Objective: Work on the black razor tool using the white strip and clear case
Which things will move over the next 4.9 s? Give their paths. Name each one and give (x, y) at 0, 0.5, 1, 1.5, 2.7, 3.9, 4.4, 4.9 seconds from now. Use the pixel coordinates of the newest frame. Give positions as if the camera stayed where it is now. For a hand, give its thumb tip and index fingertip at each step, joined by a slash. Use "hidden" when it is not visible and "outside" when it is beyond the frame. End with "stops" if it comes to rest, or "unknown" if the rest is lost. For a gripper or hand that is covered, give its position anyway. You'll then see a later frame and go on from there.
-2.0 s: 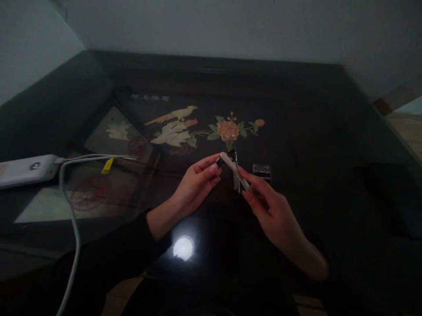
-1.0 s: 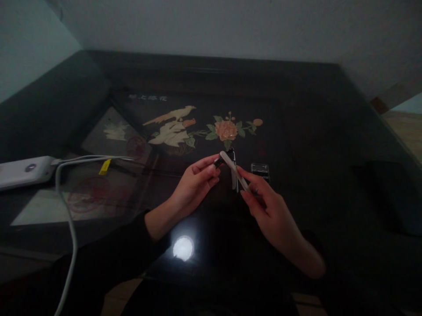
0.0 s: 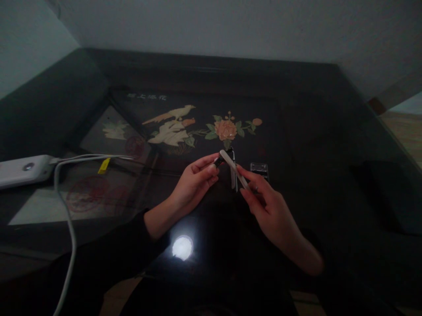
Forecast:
white strip brush: (240, 176) (233, 182) (240, 176) (234, 181) (241, 176) (235, 182) (236, 180) (242, 175)
right hand: (243, 190)/(233, 171) (238, 198)/(227, 178) (243, 190)/(233, 171) (238, 197)/(227, 177) (244, 189)/(234, 169) (238, 198)/(227, 177) (240, 193)/(229, 174) (246, 189)/(237, 168)

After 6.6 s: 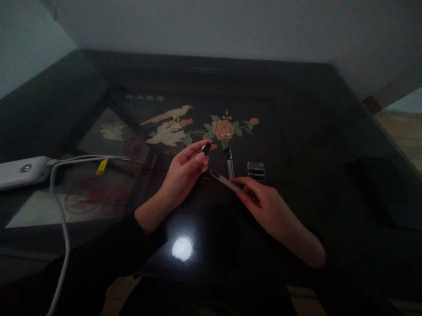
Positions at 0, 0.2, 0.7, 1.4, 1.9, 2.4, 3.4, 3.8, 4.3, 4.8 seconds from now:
white strip brush: (234, 189) (231, 196) (231, 198) (232, 198) (241, 202) stops
black razor cartridge: (206, 149) (210, 152) (221, 164) (226, 173) (234, 185) (234, 189) (231, 191) (273, 155) (257, 164) (254, 161)
left hand: (209, 154)/(211, 143) (213, 158)/(213, 146) (225, 172)/(224, 157) (228, 182)/(229, 163) (232, 194)/(239, 176) (237, 200)/(237, 180) (232, 193)/(232, 187) (241, 180)/(248, 176) (251, 174)/(253, 163) (251, 178)/(254, 161)
right hand: (238, 192)/(230, 184) (232, 198)/(225, 194) (233, 200)/(231, 200) (237, 200)/(232, 196) (238, 187)/(234, 192) (236, 189)/(234, 196) (237, 190)/(236, 195) (273, 155)/(275, 159) (260, 162)/(259, 164) (256, 162)/(257, 165)

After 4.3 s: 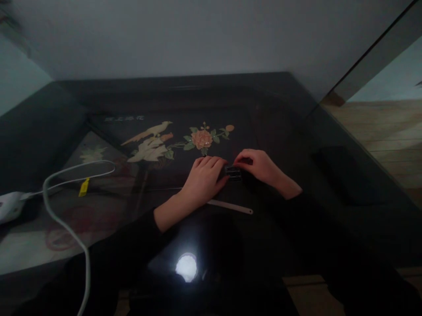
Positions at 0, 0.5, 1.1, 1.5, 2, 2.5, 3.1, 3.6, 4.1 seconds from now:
right hand: (234, 165)/(234, 167) (231, 166)/(232, 168) (235, 160)/(236, 162) (235, 180)/(231, 166) stops

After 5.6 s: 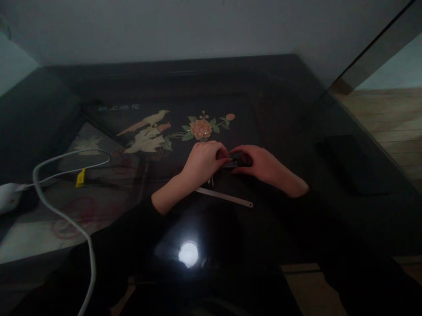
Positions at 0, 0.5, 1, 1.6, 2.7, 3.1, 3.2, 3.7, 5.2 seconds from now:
black razor cartridge: (231, 162) (235, 154) (238, 152) (234, 150) (232, 150) (229, 152) (230, 153) (231, 154) (187, 172)
black and silver razor handle: hidden (211, 172) (211, 172) (211, 172) (211, 172) (211, 172) (211, 172) (211, 172) (217, 163)
left hand: (229, 160)/(226, 159) (238, 157)/(232, 158) (236, 155)/(235, 151) (232, 152)/(232, 147) (225, 150)/(230, 143) (226, 152)/(228, 150) (226, 152)/(228, 150) (224, 153)/(226, 152) (189, 175)/(186, 168)
right hand: (232, 170)/(230, 155) (232, 157)/(231, 150) (233, 157)/(237, 152) (229, 157)/(230, 151) (234, 153)/(231, 151) (235, 154)/(231, 152) (234, 155)/(231, 153) (232, 156)/(232, 155) (219, 165)/(223, 164)

